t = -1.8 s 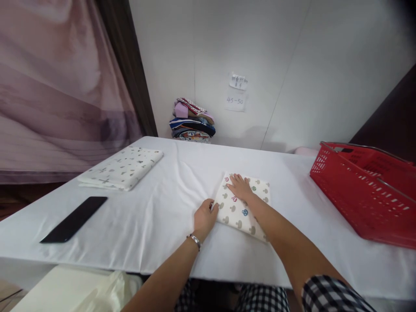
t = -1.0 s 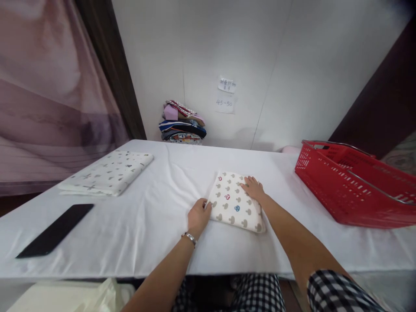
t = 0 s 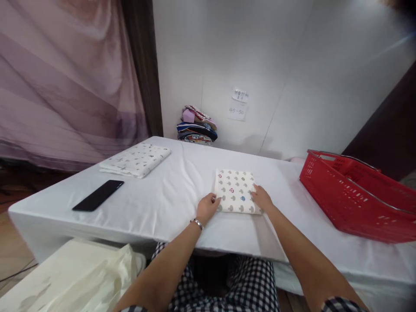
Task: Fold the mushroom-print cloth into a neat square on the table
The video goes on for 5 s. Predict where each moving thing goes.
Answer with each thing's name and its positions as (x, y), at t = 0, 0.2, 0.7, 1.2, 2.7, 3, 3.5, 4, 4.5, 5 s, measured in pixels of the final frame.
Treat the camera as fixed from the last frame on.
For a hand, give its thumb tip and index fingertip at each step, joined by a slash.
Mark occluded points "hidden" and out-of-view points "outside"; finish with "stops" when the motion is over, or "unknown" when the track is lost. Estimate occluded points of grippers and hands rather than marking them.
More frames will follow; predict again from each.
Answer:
folded mushroom-print cloth: (237, 191) (236, 190) (237, 191) (237, 191) (229, 193) (226, 196) (213, 192) (221, 188) (222, 190) (222, 191)
left hand: (218, 199)/(217, 199) (218, 199)/(217, 199) (215, 197)/(217, 200) (216, 198)/(217, 194) (237, 214)/(245, 203) (223, 217)/(235, 209) (184, 198)/(189, 191) (202, 192)/(195, 185) (201, 203)/(200, 195) (199, 202)/(198, 197)

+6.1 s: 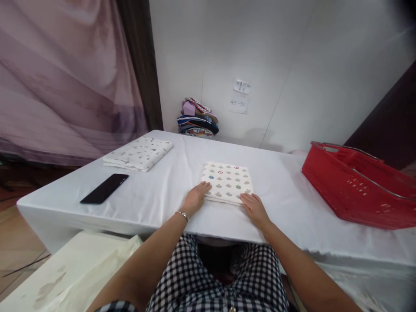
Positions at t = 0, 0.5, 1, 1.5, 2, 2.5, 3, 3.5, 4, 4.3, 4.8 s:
left hand: (200, 195)/(211, 187) (221, 193)/(222, 184) (223, 192)/(221, 185) (222, 192)/(222, 185) (222, 191)/(222, 186) (220, 180)/(218, 174) stops
right hand: (243, 204)/(238, 198) (244, 203)/(237, 198) (255, 180)/(253, 181) (247, 179)/(248, 183) (245, 177)/(249, 182) (248, 176)/(248, 181) (248, 175)/(248, 179) (247, 179)/(249, 185) (249, 186)/(250, 191) (248, 190)/(247, 190) (246, 176)/(248, 182)

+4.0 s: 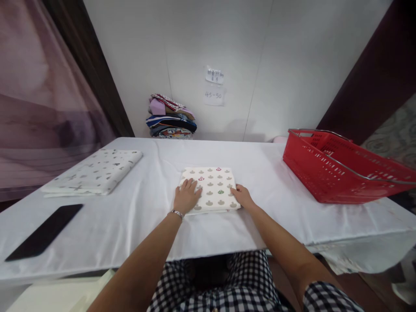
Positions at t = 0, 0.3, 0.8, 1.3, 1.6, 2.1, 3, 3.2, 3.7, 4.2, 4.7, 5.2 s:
right hand: (232, 189)/(233, 193) (230, 194)/(230, 193) (228, 178)/(231, 183) (230, 176)/(232, 181) (230, 172)/(231, 177) (229, 172)/(230, 176) (232, 192)/(234, 196) (234, 193)/(235, 196) (204, 204)/(210, 189) (219, 199)/(224, 188) (214, 184)/(222, 175) unknown

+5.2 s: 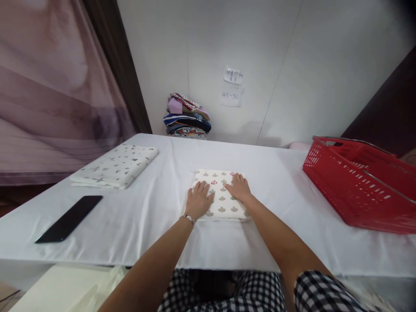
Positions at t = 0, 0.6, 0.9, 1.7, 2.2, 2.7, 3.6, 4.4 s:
folded mushroom-print cloth: (220, 193) (219, 192) (220, 193) (219, 193) (220, 192) (228, 195) (219, 191) (219, 191)
left hand: (212, 194)/(210, 185) (211, 193)/(210, 186) (208, 196)/(209, 192) (192, 215)/(204, 202) (191, 210)/(203, 199) (198, 167)/(193, 153) (201, 184)/(193, 178) (215, 195)/(214, 188)

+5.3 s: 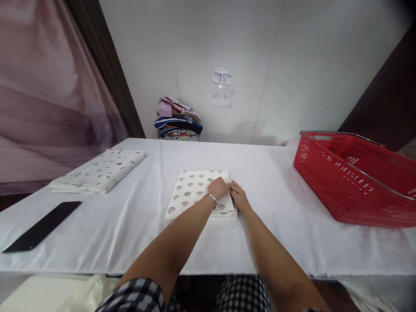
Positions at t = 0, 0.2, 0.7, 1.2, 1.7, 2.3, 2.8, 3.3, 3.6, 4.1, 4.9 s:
left hand: (231, 184)/(225, 185) (227, 184)/(224, 186) (225, 184)/(224, 188) (225, 185)/(224, 188) (224, 185)/(224, 187) (225, 185)/(224, 188) (227, 184)/(225, 189) (225, 187)/(226, 189) (220, 183)/(222, 185) (210, 183)/(208, 178) (227, 195)/(229, 186)
right hand: (231, 191)/(225, 187) (232, 190)/(227, 187) (229, 186)/(229, 187) (227, 188)/(229, 186) (226, 189)/(228, 187) (228, 189)/(229, 194) (230, 188)/(230, 193) (228, 186)/(228, 192) (228, 189)/(229, 193) (231, 190)/(231, 195) (229, 184)/(229, 188)

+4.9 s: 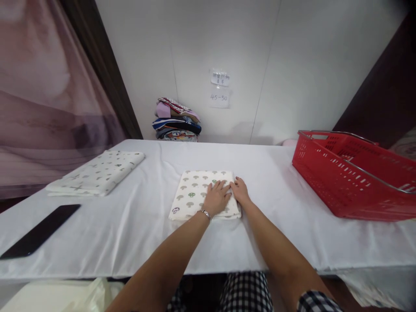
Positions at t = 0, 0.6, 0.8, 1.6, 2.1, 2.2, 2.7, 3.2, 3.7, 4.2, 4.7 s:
left hand: (230, 194)/(231, 185) (230, 195)/(233, 189) (231, 195)/(234, 190) (229, 193)/(231, 192) (227, 207)/(228, 204) (227, 207)/(228, 203) (227, 207)/(229, 202) (230, 208)/(232, 201) (230, 209)/(232, 201) (216, 197)/(214, 191) (199, 195)/(197, 186)
right hand: (231, 183)/(231, 187) (230, 176)/(231, 180) (230, 175)/(231, 178) (234, 190)/(232, 188) (236, 201)/(235, 202) (234, 200)/(235, 203) (234, 201)/(235, 205) (232, 194)/(235, 194) (231, 195)/(233, 196) stops

